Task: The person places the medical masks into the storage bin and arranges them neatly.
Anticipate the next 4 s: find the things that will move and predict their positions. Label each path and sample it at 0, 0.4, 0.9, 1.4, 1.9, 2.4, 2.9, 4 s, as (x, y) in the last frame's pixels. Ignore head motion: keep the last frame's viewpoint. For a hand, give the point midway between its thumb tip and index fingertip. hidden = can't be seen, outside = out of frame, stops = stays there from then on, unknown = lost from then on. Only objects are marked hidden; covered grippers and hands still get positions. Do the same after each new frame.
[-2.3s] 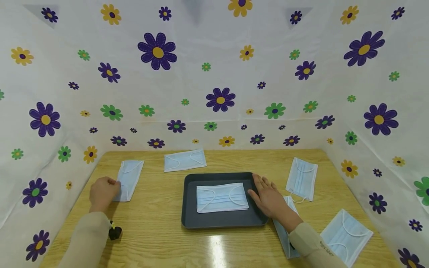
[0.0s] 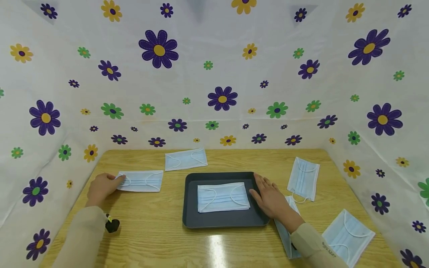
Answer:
light blue medical mask: (140, 181) (138, 183) (137, 186) (139, 183) (145, 177) (166, 178) (188, 186) (211, 191)
left hand: (123, 179) (123, 180) (122, 176) (125, 174) (132, 168) (153, 168) (173, 172) (198, 178)

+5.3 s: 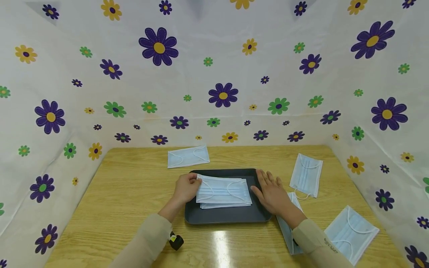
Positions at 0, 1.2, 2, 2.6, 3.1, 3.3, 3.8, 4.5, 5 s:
left hand: (202, 177) (206, 177) (201, 176) (191, 168) (172, 166) stops

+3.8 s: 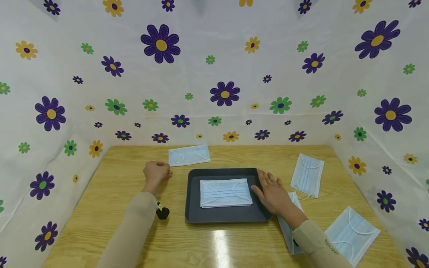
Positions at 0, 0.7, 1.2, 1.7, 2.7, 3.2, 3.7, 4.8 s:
light blue medical mask: (189, 155) (189, 155) (189, 155) (189, 155) (190, 156) (190, 156) (187, 161) (187, 164)

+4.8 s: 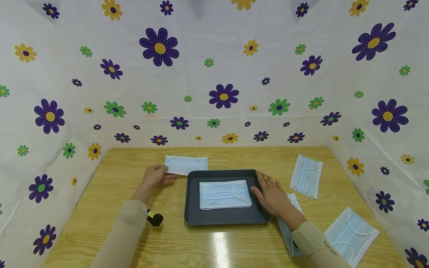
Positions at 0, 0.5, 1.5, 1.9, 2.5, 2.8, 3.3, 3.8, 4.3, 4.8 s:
light blue medical mask: (186, 165) (184, 161) (199, 170) (206, 178) (208, 199) (214, 201) stops
left hand: (170, 166) (167, 160) (180, 166) (189, 169) (197, 178) (200, 180) (199, 175) (203, 190) (207, 202) (207, 205)

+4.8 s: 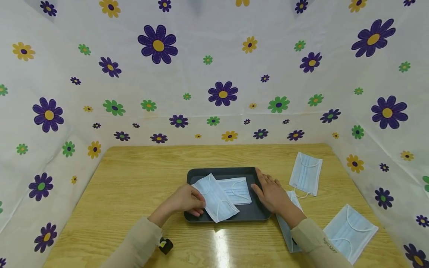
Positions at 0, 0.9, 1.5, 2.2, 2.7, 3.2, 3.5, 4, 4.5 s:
light blue medical mask: (215, 197) (216, 195) (215, 193) (212, 190) (216, 191) (220, 194) (224, 194) stops
left hand: (207, 203) (204, 192) (206, 189) (209, 177) (215, 176) (222, 178) (226, 178) stops

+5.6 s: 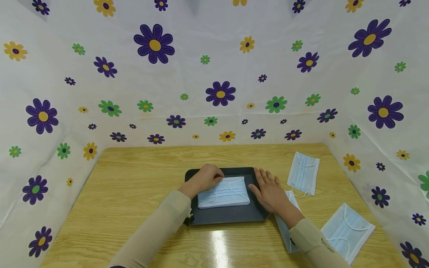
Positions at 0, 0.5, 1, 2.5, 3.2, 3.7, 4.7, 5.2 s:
left hand: (225, 177) (225, 177) (225, 176) (197, 174) (195, 179) (195, 179) (191, 177) unknown

